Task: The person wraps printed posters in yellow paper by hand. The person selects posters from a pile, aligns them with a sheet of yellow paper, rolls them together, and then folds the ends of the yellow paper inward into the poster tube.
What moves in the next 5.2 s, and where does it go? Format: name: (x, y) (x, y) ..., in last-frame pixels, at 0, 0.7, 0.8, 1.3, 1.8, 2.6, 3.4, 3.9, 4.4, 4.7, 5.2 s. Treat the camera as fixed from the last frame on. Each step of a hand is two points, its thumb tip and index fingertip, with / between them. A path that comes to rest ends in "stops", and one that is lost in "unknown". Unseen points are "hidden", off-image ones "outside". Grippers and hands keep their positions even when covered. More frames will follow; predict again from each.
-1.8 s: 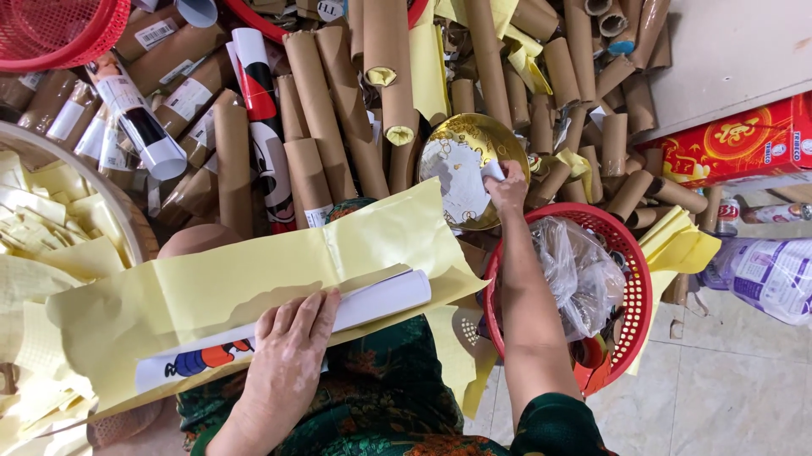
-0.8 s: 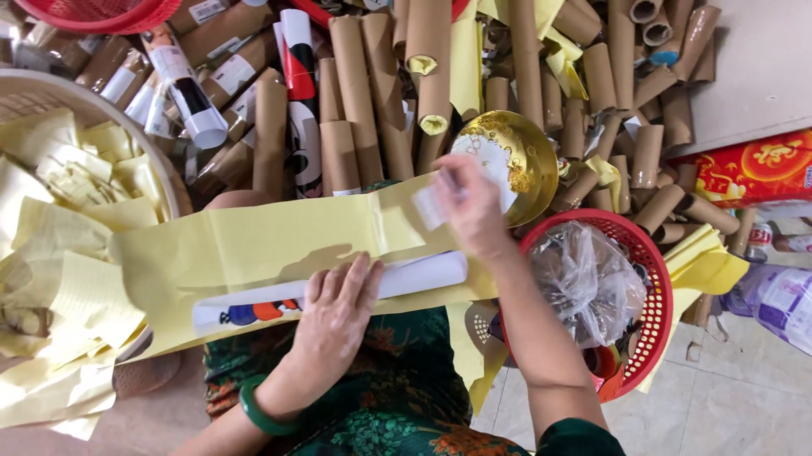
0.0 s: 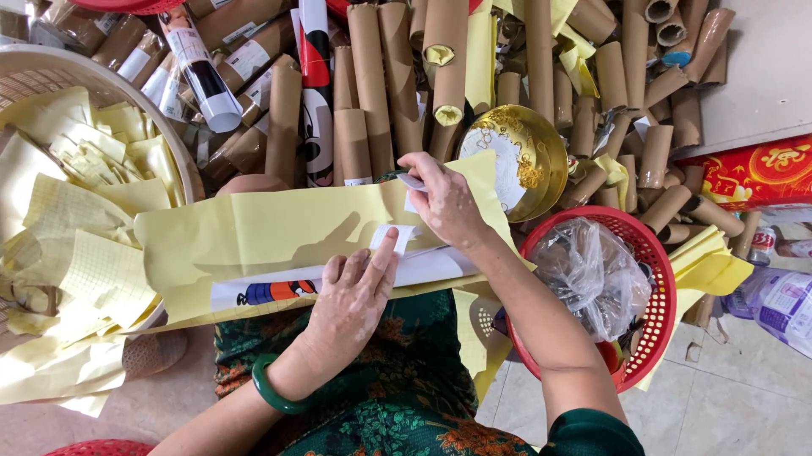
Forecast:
yellow wrapping paper sheet: (317, 236) (328, 230) (323, 229) (322, 229) (333, 218) (355, 244) (341, 133) (307, 146) (289, 111) (282, 115) (207, 66)
rolled poster with orange and blue cartoon: (324, 284) (333, 277) (334, 279) (330, 277) (293, 261) hidden hidden hidden hidden hidden hidden
small white paper slip: (414, 190) (407, 203) (407, 205) (402, 213) (400, 236) hidden hidden hidden hidden hidden hidden
left hand: (370, 295)/(389, 250) (374, 292)/(390, 244) (375, 291)/(390, 244) (377, 292)/(390, 249) (384, 271)/(389, 239) (354, 273)/(338, 224) (366, 162)/(373, 148) (262, 72)/(292, 90) (274, 77)/(284, 90) (277, 84)/(284, 95) (256, 70)/(252, 73)
right hand: (409, 189)/(403, 164) (466, 196)/(464, 172) (424, 241)/(418, 223) (407, 208)/(399, 205) (396, 232)/(394, 215) (402, 270)/(401, 225) (380, 171)/(386, 166) (371, 212)/(347, 153) (365, 177)/(369, 139) (388, 168)/(393, 171) (381, 176)/(366, 156)

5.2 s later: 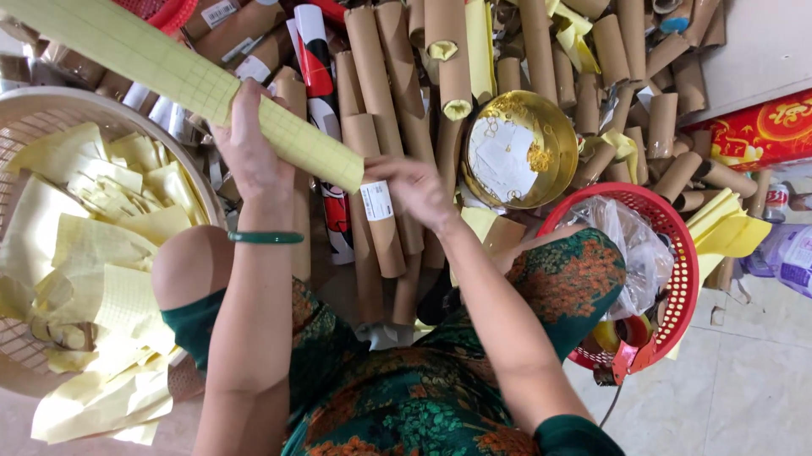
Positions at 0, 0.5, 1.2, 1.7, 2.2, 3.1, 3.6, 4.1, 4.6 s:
yellow wrapping paper sheet: (203, 91) (201, 88) (286, 113) (349, 120) (437, 141) (405, 260) (401, 263) (411, 254) (408, 267)
cardboard tube with barcode label: (376, 199) (370, 204) (393, 240) (401, 248) hidden hidden hidden hidden hidden
left hand: (252, 89)/(249, 92) (263, 96)/(241, 92) (309, 108)/(315, 113) (386, 153)/(375, 124) (446, 233)/(441, 207) (417, 274)/(408, 240) (420, 279)/(405, 231) (421, 284)/(417, 235) (401, 267)/(406, 236)
right hand: (385, 179)/(368, 162) (354, 189)/(377, 151) (382, 266)/(385, 211) (390, 268)/(390, 210) (396, 271)/(392, 239) (418, 257)/(412, 209) (421, 250)/(417, 235) (409, 264)/(417, 242) (414, 269)/(409, 247)

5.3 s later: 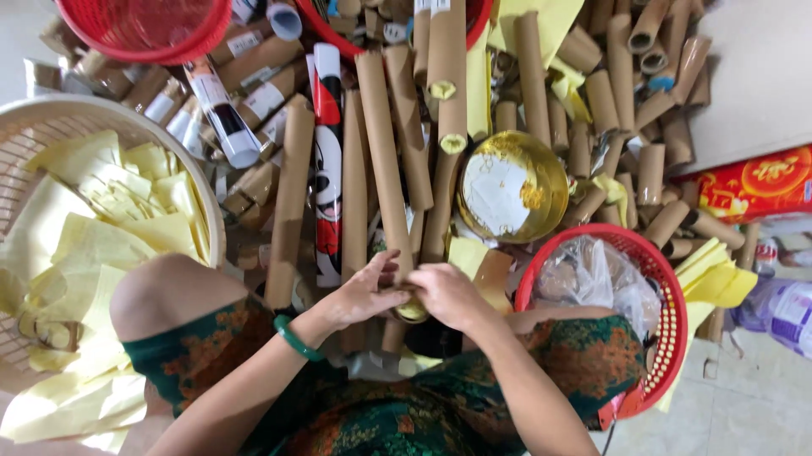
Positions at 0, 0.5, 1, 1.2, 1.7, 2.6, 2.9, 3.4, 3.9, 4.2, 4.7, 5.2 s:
yellow wrapping paper sheet: (411, 309) (457, 69) (344, 39) stops
cardboard tube with barcode label: (409, 301) (421, 47) outside stops
rolled poster with colorful flaming character: (284, 15) (284, 15) (284, 15) (284, 15) (284, 15) (372, 129) (402, 127) (422, 120) (388, 107) (370, 88) (386, 123) (408, 171)
rolled poster with blue and black print: hidden outside outside outside outside outside outside outside outside outside (344, 88) (360, 164)
white barcode shipping label: hidden hidden hidden hidden hidden (373, 132) (408, 128) (425, 129) (384, 133) (364, 122) hidden hidden
left hand: (400, 292)/(396, 249) (415, 196)/(405, 178) (388, 226)/(384, 218) (361, 197)/(360, 190) (318, 89)/(304, 75) (380, 231)/(393, 235) (370, 214)/(378, 226) (362, 152)/(366, 162) (275, 29)/outside (284, 26)/(268, 11) (354, 166)/(335, 148) (350, 215)/(338, 190)
right hand: (422, 287)/(413, 278) (483, 82)/(472, 52) (389, 53)/(392, 36) (382, 144)/(378, 139) (382, 171)/(376, 167) (388, 155)/(379, 142) (420, 173)/(401, 158) (421, 178)/(412, 172) (377, 174)/(389, 156) (363, 157)/(374, 141) (381, 189)/(394, 169) (399, 229)/(420, 207)

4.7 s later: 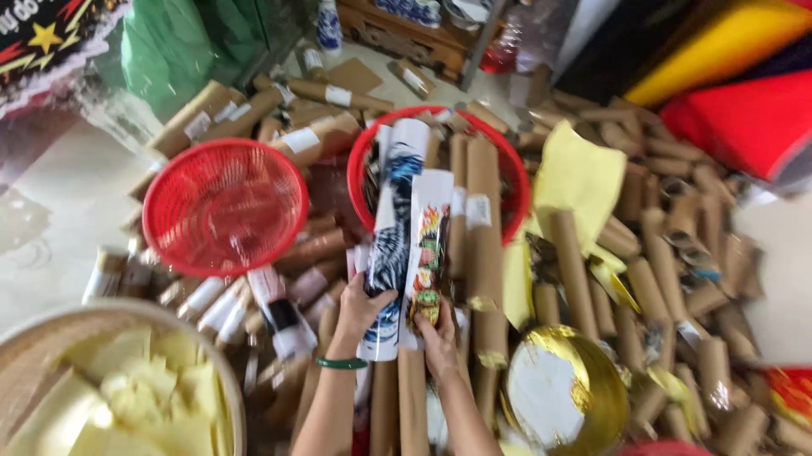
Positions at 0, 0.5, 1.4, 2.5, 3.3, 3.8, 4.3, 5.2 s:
rolled poster with colorful flaming character: (429, 253) (450, 303) (435, 338) (435, 338) (426, 320) (388, 308) (398, 340) (488, 403)
rolled poster with blue and black print: (393, 234) (403, 301) (385, 306) (397, 305) (315, 305) stops
long plain cardboard tube: (326, 348) (326, 348) (326, 348) (355, 301) (361, 312) stops
short brown cardboard tube: (443, 260) (443, 260) (443, 260) (443, 260) (443, 260) (428, 252) (423, 333) (417, 317)
left hand: (392, 292)/(374, 272) (385, 345)/(374, 314) (374, 330)/(377, 325) (367, 334)/(342, 305) (398, 333)/(383, 312) (391, 317)/(381, 300) (402, 345)/(392, 320) (445, 423)/(434, 384)
right hand: (419, 317)/(433, 293) (437, 361)/(459, 336) (380, 388)/(409, 339) (385, 384)/(414, 339) (426, 361)/(439, 336) (425, 325)/(449, 293) (420, 396)/(425, 366) (511, 337)/(513, 329)

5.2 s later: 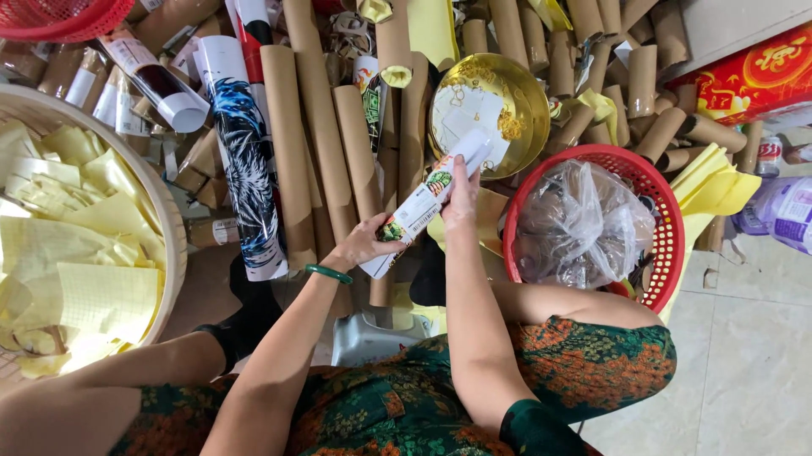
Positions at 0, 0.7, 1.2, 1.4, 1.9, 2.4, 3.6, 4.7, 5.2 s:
rolled poster with colorful flaming character: (425, 203) (389, 175) (343, 150) (293, 138) (297, 146) stops
white barcode shipping label: (416, 210) (381, 196) (347, 182) (355, 176) (354, 168) (338, 153) (361, 176) (349, 156) (375, 182)
left hand: (404, 248)/(392, 220) (379, 230)/(357, 195) (354, 215)/(319, 186) (328, 205)/(282, 180) (320, 176)/(315, 164) (334, 150)/(327, 147) (364, 176)/(364, 171) (354, 172)/(359, 165) (379, 223)/(374, 203)
right hand: (458, 158)/(462, 152) (400, 174)/(401, 167) (361, 183)/(368, 179) (370, 183)/(374, 178) (376, 172)/(373, 169) (370, 174)/(370, 176) (374, 174)/(378, 170) (372, 178)/(369, 165) (385, 180)/(388, 172)

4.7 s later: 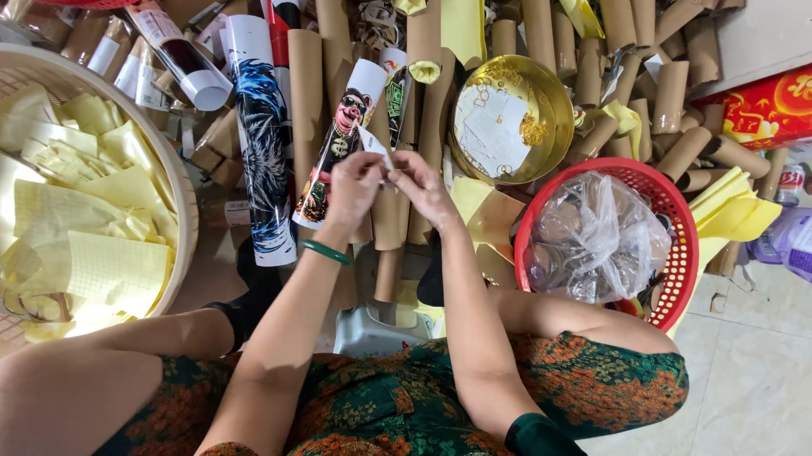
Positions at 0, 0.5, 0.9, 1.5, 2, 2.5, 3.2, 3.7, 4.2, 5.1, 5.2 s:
rolled poster with colorful flaming character: (339, 142) (339, 142) (339, 142) (339, 142) (339, 142) (333, 138) (374, 161) (420, 203) (393, 123) (266, 113) (180, 102)
short brown cardboard tube: (387, 203) (374, 148) (377, 152) (381, 154) (399, 178) (400, 186) (399, 152) stops
white barcode shipping label: (376, 149) (396, 178) (392, 179) (396, 175) (398, 178) (395, 193) hidden hidden hidden hidden hidden
left hand: (379, 166)/(385, 160) (398, 219)/(395, 199) (391, 217)/(379, 183) (397, 215)/(369, 168) (385, 206)/(395, 198) (362, 183)/(337, 162) (380, 181)/(371, 168) (407, 225)/(387, 199) (367, 131)/(378, 133) (242, 85)/(287, 82) (252, 81)/(282, 75)
right hand: (397, 174)/(395, 160) (406, 177)/(410, 170) (401, 177)/(407, 169) (397, 176)/(412, 170) (404, 167)/(396, 162) (411, 164)/(415, 160) (383, 161)/(384, 153) (473, 151)/(478, 152) (503, 128)/(515, 116) (375, 170)/(369, 156) (378, 167)/(374, 150)

